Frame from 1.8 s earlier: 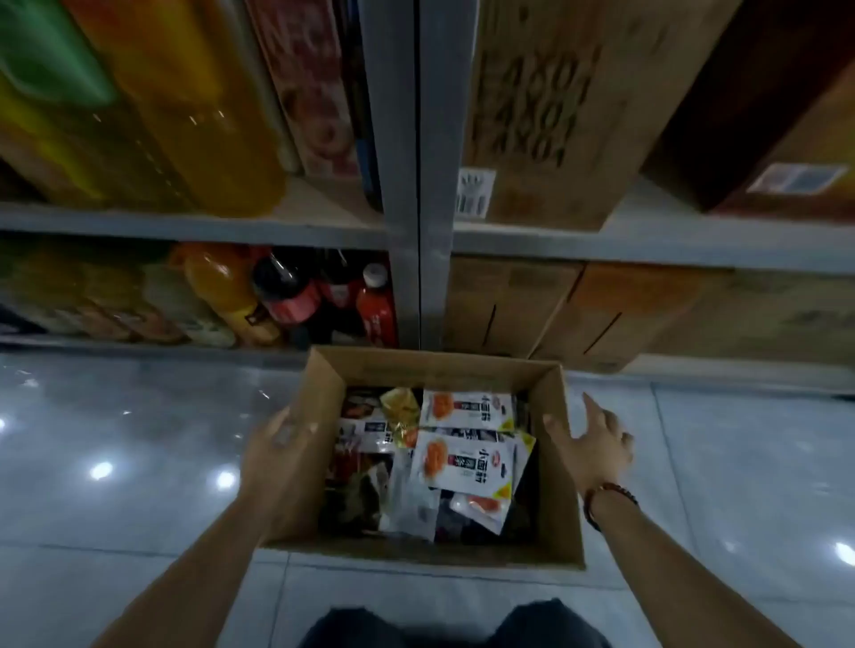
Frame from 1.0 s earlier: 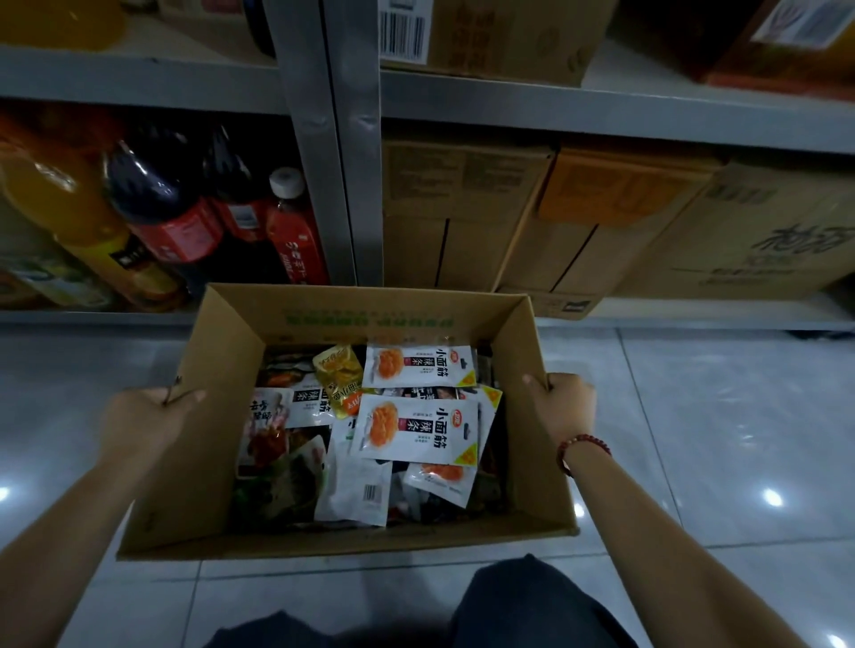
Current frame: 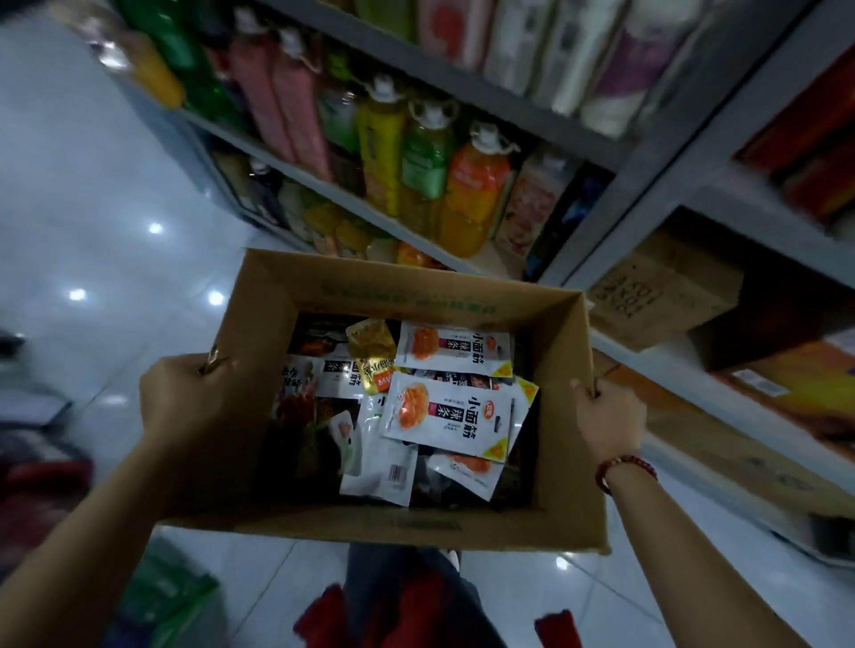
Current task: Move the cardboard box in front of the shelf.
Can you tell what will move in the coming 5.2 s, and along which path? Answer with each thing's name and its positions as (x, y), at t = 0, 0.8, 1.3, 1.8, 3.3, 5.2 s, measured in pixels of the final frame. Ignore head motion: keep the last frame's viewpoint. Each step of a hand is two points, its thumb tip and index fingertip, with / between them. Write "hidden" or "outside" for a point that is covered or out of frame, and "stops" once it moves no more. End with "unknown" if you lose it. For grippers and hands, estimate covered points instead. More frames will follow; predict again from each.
open cardboard box: (398, 404) outside outside outside outside outside
left hand: (235, 364)/(213, 391) outside outside outside outside outside
right hand: (578, 378)/(592, 413) (176, 107)/(196, 133) outside outside outside outside

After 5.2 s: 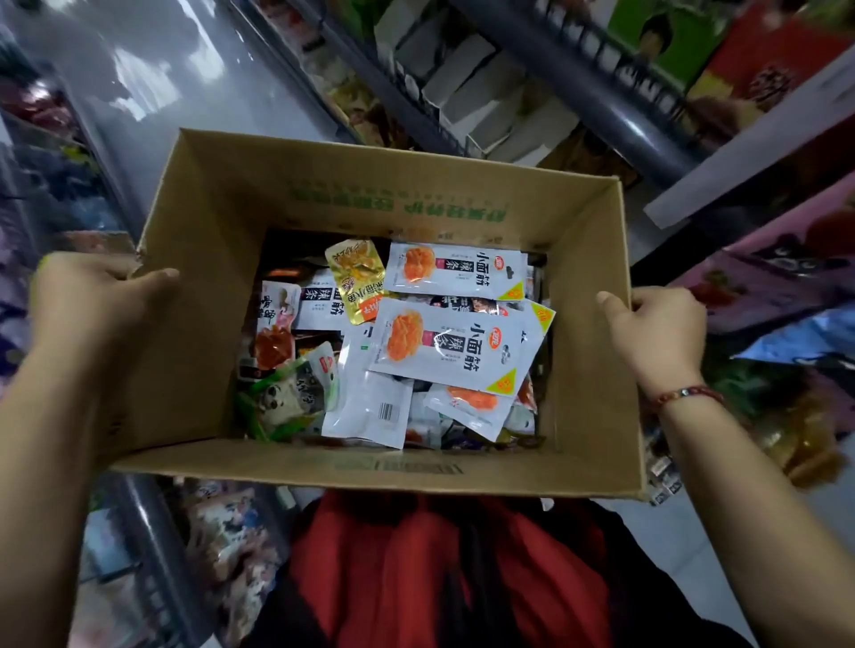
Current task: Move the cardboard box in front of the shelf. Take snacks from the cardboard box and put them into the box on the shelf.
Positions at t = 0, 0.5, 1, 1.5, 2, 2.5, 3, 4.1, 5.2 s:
open cardboard box: (387, 321) (378, 226) (394, 200) (387, 205) (385, 229) (380, 250) (385, 252) (378, 264) (376, 251)
bunch of white spicy-strip packets: (450, 321) (450, 321) (450, 321) (450, 321) (450, 321) (450, 321) (450, 321) (450, 321) (428, 277)
right hand: (606, 288)/(627, 330) (565, 246)/(567, 282) (540, 280)/(534, 311) (493, 294)/(477, 312) (467, 300)/(453, 316) (467, 310)/(460, 327) (474, 308)/(468, 319) (478, 311)/(473, 325) (425, 273)/(447, 275)

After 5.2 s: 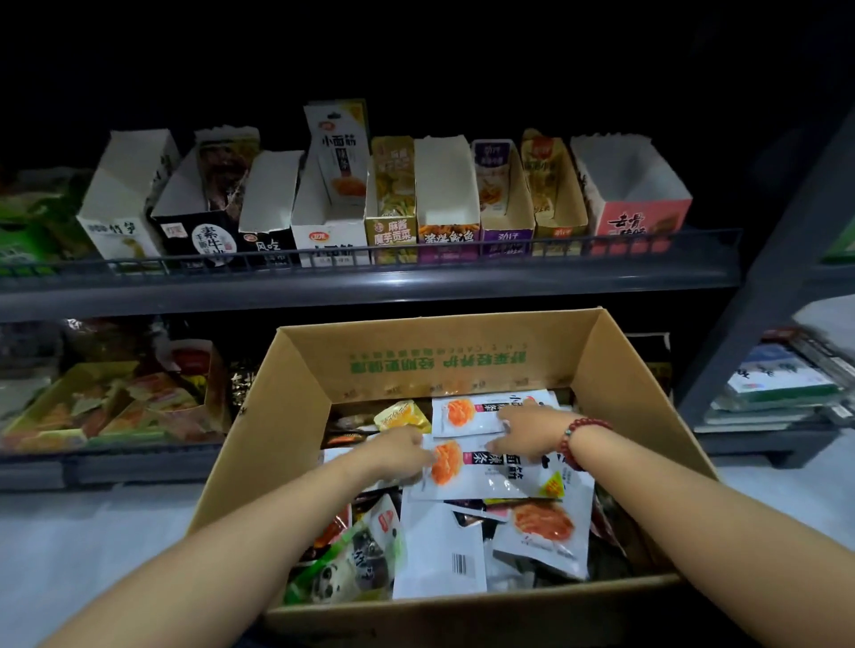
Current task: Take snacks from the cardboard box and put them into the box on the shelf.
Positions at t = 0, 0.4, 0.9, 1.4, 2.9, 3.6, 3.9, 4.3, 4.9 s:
bunch of white spicy-strip packets: (484, 448) (490, 458) (483, 481) (498, 483) (457, 398) (350, 326) (325, 276) (302, 260) (159, 237)
dark brown steak snack packet: hidden hidden hidden hidden (480, 386) (462, 303) (437, 276) (365, 245) (242, 182)
left hand: (437, 452)/(427, 457) (437, 414)/(429, 435) (431, 478)/(415, 473) (483, 464)/(491, 423) (465, 399)/(430, 381) (353, 317)/(345, 316) (326, 274)/(314, 268) (316, 257)/(303, 250) (169, 224)/(160, 232)
right hand: (483, 442)/(497, 418) (498, 420)/(517, 434) (485, 453)/(501, 436) (497, 453)/(509, 451) (485, 342)/(498, 356) (446, 253)/(454, 264) (410, 233)/(422, 242) (328, 217)/(345, 193) (275, 162)/(267, 136)

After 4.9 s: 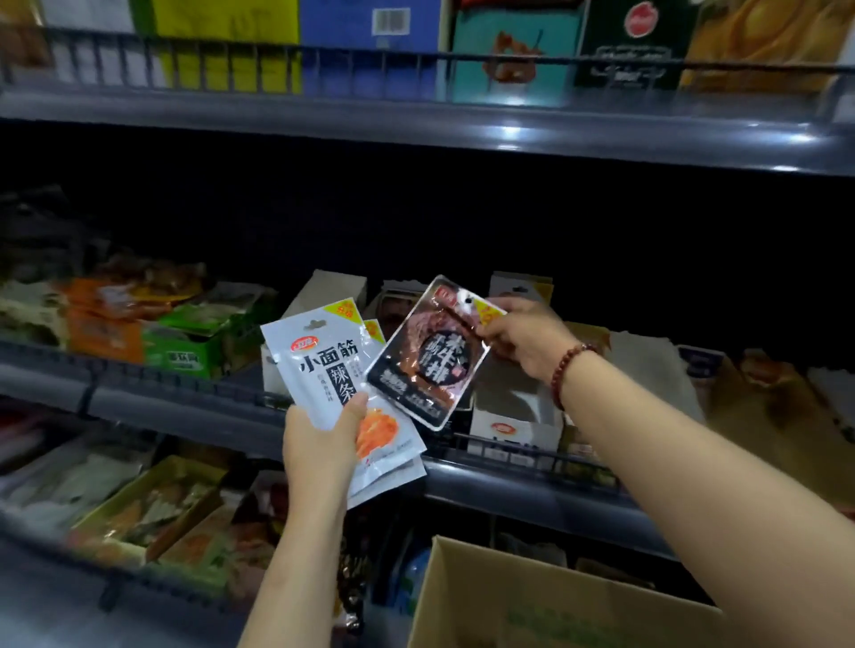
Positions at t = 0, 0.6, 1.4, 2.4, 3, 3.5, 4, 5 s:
bunch of white spicy-strip packets: (343, 401) (324, 381) (342, 377) (476, 396) (537, 322) (517, 348) (519, 333) (516, 334)
dark brown steak snack packet: (436, 353) (416, 278) (404, 336) stops
left hand: (359, 390)/(342, 392) (325, 383)/(312, 380) (344, 379)/(333, 372) (454, 398)/(458, 380) (485, 387)/(483, 363) (486, 428)/(493, 418) (494, 432)/(493, 426) (497, 437)/(494, 427)
right hand: (476, 339)/(478, 314) (439, 252)/(447, 250) (418, 319)/(426, 302) (482, 392)/(487, 361) (537, 309)/(552, 299) (525, 336)/(536, 322) (541, 306)/(548, 308) (546, 305)/(551, 311)

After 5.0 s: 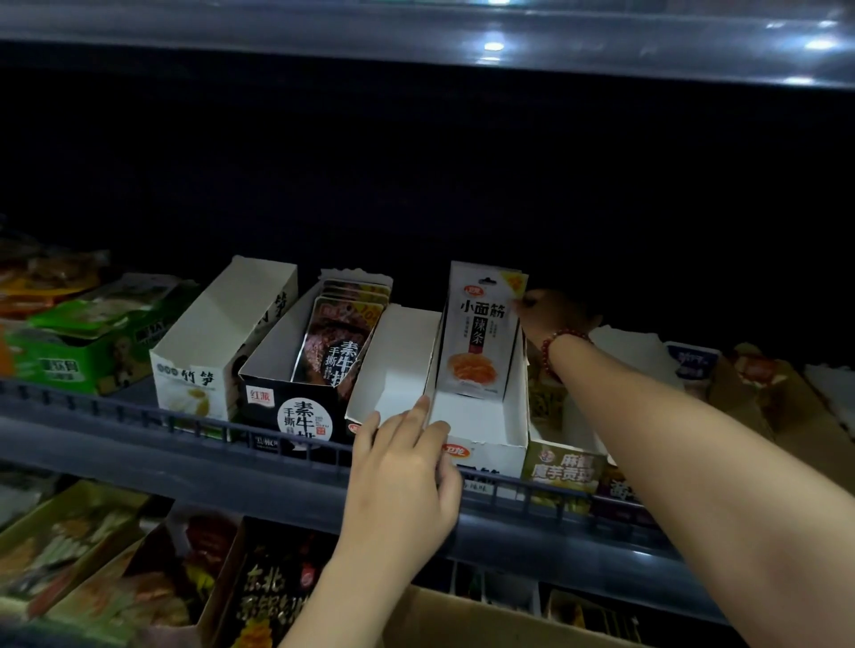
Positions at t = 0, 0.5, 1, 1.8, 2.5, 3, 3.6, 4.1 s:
left hand: (446, 462)/(446, 447) (448, 478)/(449, 449) outside outside outside outside outside outside
right hand: (513, 297)/(520, 305) (530, 319)/(534, 303) outside outside outside outside outside outside

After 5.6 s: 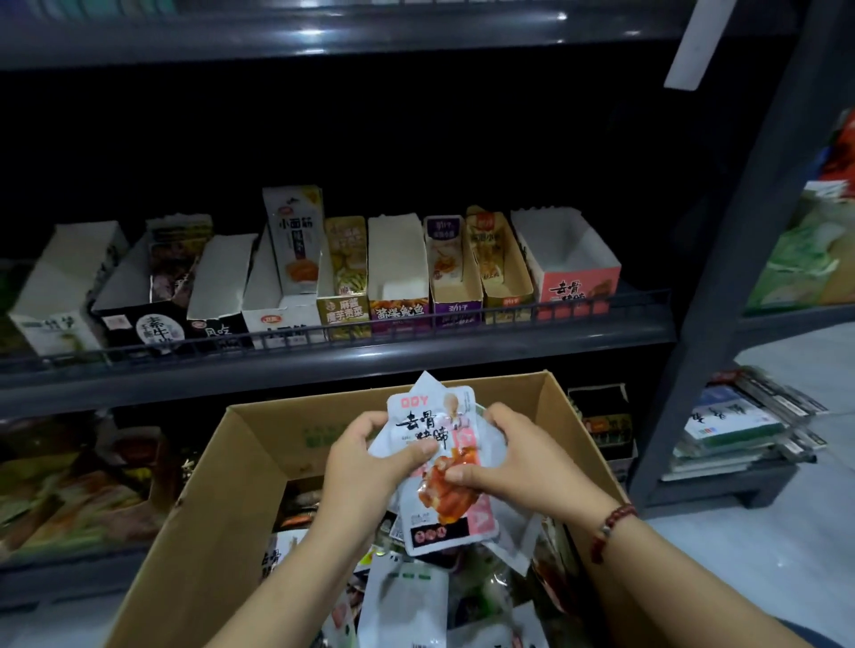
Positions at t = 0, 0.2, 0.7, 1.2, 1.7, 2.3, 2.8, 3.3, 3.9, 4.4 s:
pink and white pork snack packet: (442, 468) (464, 422) (409, 356) (468, 307) (547, 232) (543, 234) (535, 241) (533, 239) (531, 231) (531, 231)
single white spicy-strip packet: (474, 494) (472, 473) (357, 368) (445, 319) (491, 258) (492, 245) (492, 244) (495, 248) (462, 296) (342, 297)
dark brown steak snack packet: hidden (407, 498) (312, 389) (395, 328) (448, 279) (458, 265) (457, 262) (459, 269) (404, 321) (285, 350)
left hand: (435, 446)/(413, 429) (414, 434)/(400, 402) (357, 365)/(357, 350) (436, 326)/(427, 307) (466, 271)/(462, 257) (466, 252)/(459, 241) (470, 254)/(464, 244) (471, 262)/(468, 249) (435, 311)/(428, 296) (282, 329)/(296, 320)
right hand: (440, 475)/(474, 441) (465, 425)/(473, 414) (410, 358)/(408, 341) (464, 305)/(472, 297) (557, 202)/(556, 197) (549, 198)/(559, 198) (541, 217)/(553, 213) (543, 217)/(552, 211) (461, 285)/(464, 291) (366, 290)/(366, 299)

